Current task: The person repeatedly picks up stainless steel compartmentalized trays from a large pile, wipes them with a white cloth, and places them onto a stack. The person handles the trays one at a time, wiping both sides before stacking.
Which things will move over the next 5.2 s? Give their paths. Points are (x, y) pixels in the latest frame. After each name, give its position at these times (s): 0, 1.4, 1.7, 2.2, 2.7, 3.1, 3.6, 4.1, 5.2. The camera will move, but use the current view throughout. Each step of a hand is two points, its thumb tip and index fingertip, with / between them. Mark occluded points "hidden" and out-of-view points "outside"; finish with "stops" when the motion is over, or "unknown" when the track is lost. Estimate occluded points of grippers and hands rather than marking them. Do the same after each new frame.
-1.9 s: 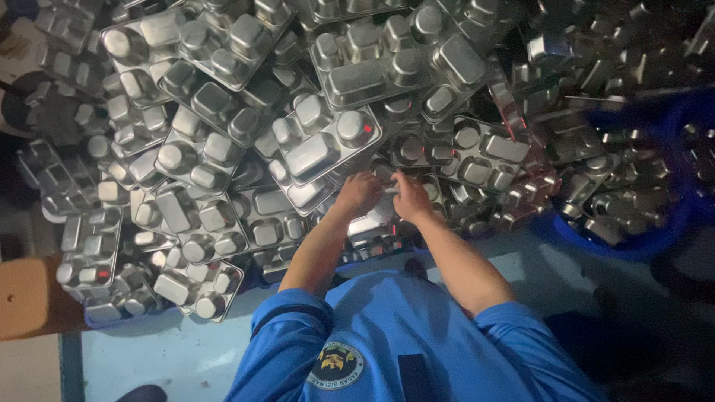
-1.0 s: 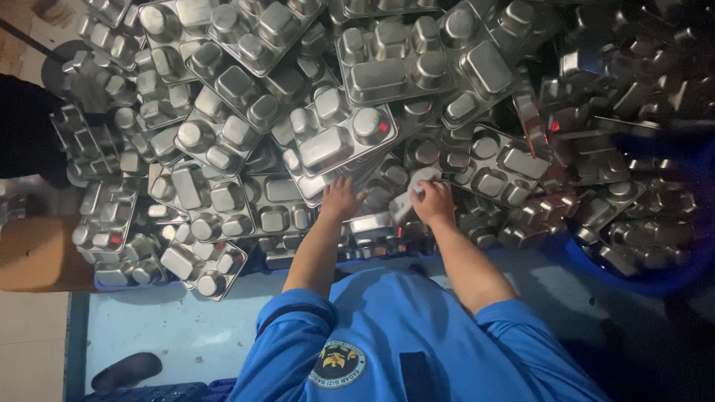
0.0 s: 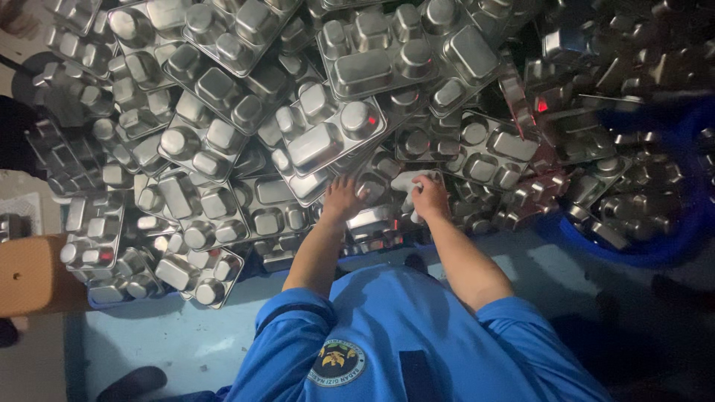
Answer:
white cloth: (411, 185) (412, 111) (418, 88) (438, 113) (388, 181) (371, 156) (339, 179) (356, 118) (442, 156)
steel compartment tray: (378, 53) (380, 39) (380, 22) (344, 50) (330, 95) (350, 116) (350, 110) (340, 151) (365, 138)
left hand: (368, 190)/(352, 175) (350, 80)/(327, 80) (343, 61)/(327, 55) (281, 99)/(311, 73) (284, 131)/(295, 112) (295, 161)/(304, 135) (292, 164)/(297, 154) (297, 185)/(300, 169) (324, 170)/(324, 146)
right hand: (416, 188)/(415, 180) (438, 78)/(430, 80) (457, 50)/(449, 48) (429, 130)/(422, 122) (401, 143)/(403, 144) (355, 143)/(379, 101) (325, 222)/(329, 184) (357, 123)/(373, 93) (453, 159)/(476, 146)

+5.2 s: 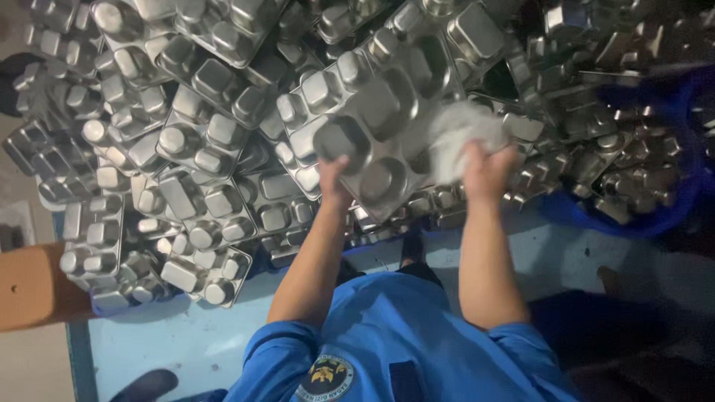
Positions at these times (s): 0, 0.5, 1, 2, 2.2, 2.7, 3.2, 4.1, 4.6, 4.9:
white cloth: (460, 138) (384, 141) (227, 254) outside outside outside outside (405, 157) (383, 126) (385, 118)
steel compartment tray: (385, 123) (325, 108) (202, 304) outside outside outside outside hidden hidden hidden
left hand: (341, 159)/(337, 134) (290, 169)/(290, 152) (231, 352)/(217, 338) outside outside outside outside (360, 138)/(338, 107) (352, 142)/(337, 100) (336, 117)/(311, 77)
right hand: (472, 140)/(494, 125) (380, 143)/(388, 122) (239, 252)/(216, 253) outside outside outside outside (423, 167)/(414, 151) (373, 118)/(376, 116) (376, 115)/(379, 111)

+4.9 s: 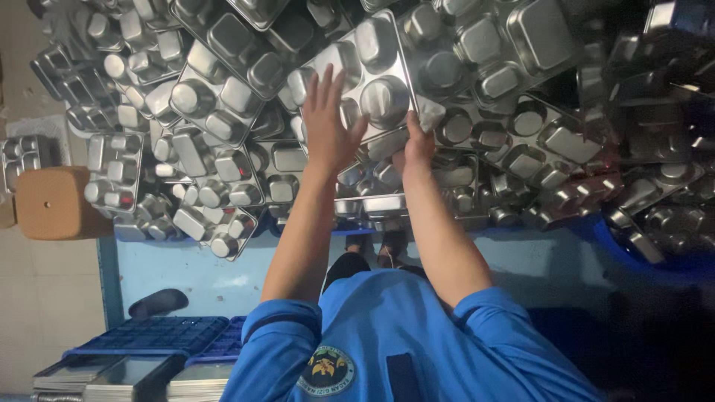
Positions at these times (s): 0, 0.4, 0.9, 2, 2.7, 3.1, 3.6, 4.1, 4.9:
white cloth: (422, 116) (437, 130) (456, 145) (475, 150) (481, 228) (491, 250) (443, 286) (479, 229) (575, 220)
steel compartment tray: (353, 85) (369, 99) (398, 102) (437, 196) (447, 243) (478, 276) (477, 238) (449, 195) (485, 316)
left hand: (364, 119)/(341, 72) (307, 136)/(292, 143) (329, 152)/(323, 148) (370, 150)/(377, 122) (434, 215)/(471, 220) (477, 281)/(481, 213) (438, 247)/(460, 209) (391, 210)/(406, 191) (458, 328)/(499, 252)
right hand: (413, 113)/(418, 105) (437, 121)/(429, 115) (467, 135)/(461, 126) (479, 155)/(481, 140) (454, 301)/(460, 244) (494, 236)/(492, 214) (425, 303)/(434, 279) (475, 240)/(491, 220) (532, 243)/(550, 201)

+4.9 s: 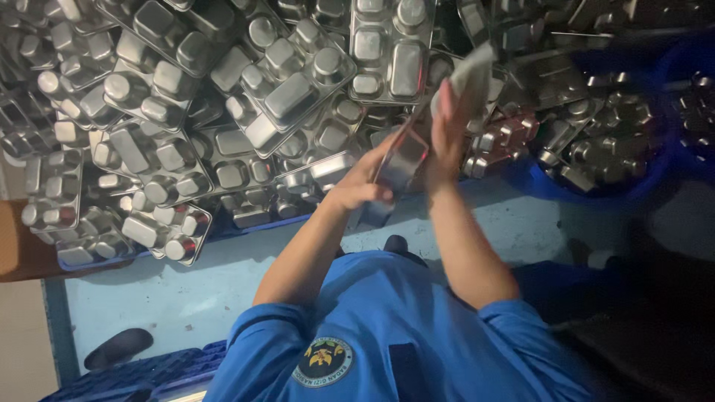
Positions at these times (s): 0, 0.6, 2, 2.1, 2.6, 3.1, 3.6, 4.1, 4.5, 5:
white cloth: (467, 87) (420, 189) (448, 119) (427, 105) (445, 131) (409, 181) (467, 227) outside outside outside
steel compartment tray: (400, 162) (362, 135) (396, 123) (398, 116) (388, 83) (427, 88) (426, 112) outside outside outside
left hand: (390, 203)/(413, 129) (307, 162)/(317, 130) (342, 164)/(354, 138) (349, 168)/(359, 132) (370, 161)/(352, 100) (390, 155)/(371, 96) (363, 133)/(379, 119) (461, 332)/(486, 340) outside outside
right hand: (439, 116)/(447, 82) (449, 137)/(439, 123) (409, 143)/(413, 105) (402, 150)/(413, 96) (408, 175)/(418, 149) (382, 202)/(388, 181) (474, 211)/(488, 210) outside outside outside

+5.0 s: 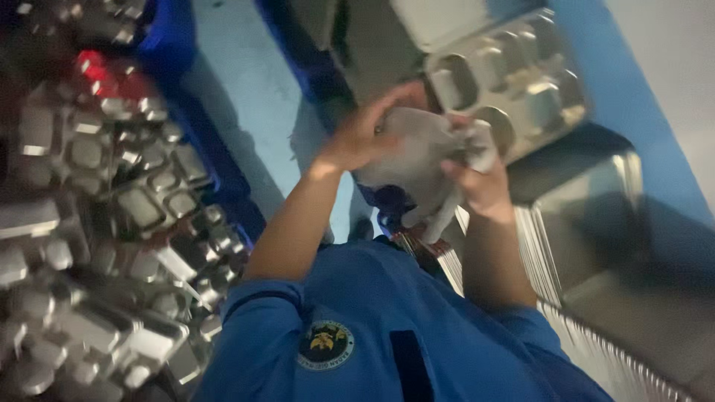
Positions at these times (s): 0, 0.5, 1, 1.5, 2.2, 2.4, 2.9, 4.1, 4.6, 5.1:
white cloth: (427, 162) (163, 178) (105, 163) (139, 211) outside outside (55, 260) outside outside (44, 256)
steel compartment tray: (32, 348) (32, 348) (32, 348) (18, 340) outside outside outside outside outside outside
left hand: (402, 141)/(407, 96) (196, 171)/(170, 157) (92, 253)/(63, 295) (55, 276)/(26, 310) outside outside outside (18, 255)/outside (43, 265)/(26, 274) (50, 347)/(47, 328)
right hand: (440, 168)/(450, 119) (203, 128)/(191, 153) (95, 154)/(97, 163) (129, 197)/(134, 209) outside outside outside outside outside (44, 256)/(4, 262)

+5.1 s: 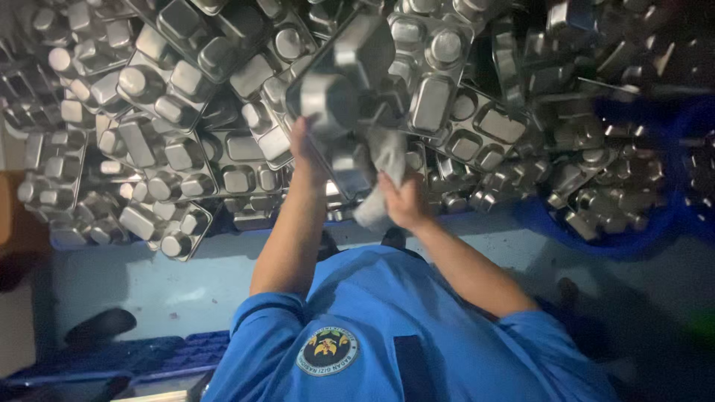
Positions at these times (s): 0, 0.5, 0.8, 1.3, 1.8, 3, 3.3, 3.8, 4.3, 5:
white cloth: (382, 170) (421, 131) (466, 51) (369, 216) hidden (413, 179) (519, 187) (433, 306) outside outside
steel compartment tray: (344, 106) (337, 98) (388, 141) (364, 106) (420, 115) (451, 126) (416, 133) (457, 245) outside outside
left hand: (304, 122)/(325, 110) (256, 132)/(284, 97) (320, 174)/(356, 138) (327, 155)/(338, 107) (426, 191)/(423, 123) (405, 140)/(412, 112) (371, 132)/(395, 132) (420, 225)/(445, 228) (476, 392)/outside outside
right hand: (382, 171)/(391, 141) (438, 123)/(428, 118) (488, 66)/(460, 55) (391, 165)/(385, 152) (468, 149)/(459, 140) (409, 151)/(406, 145) (504, 202)/(514, 184) (398, 271)/(443, 281) outside outside

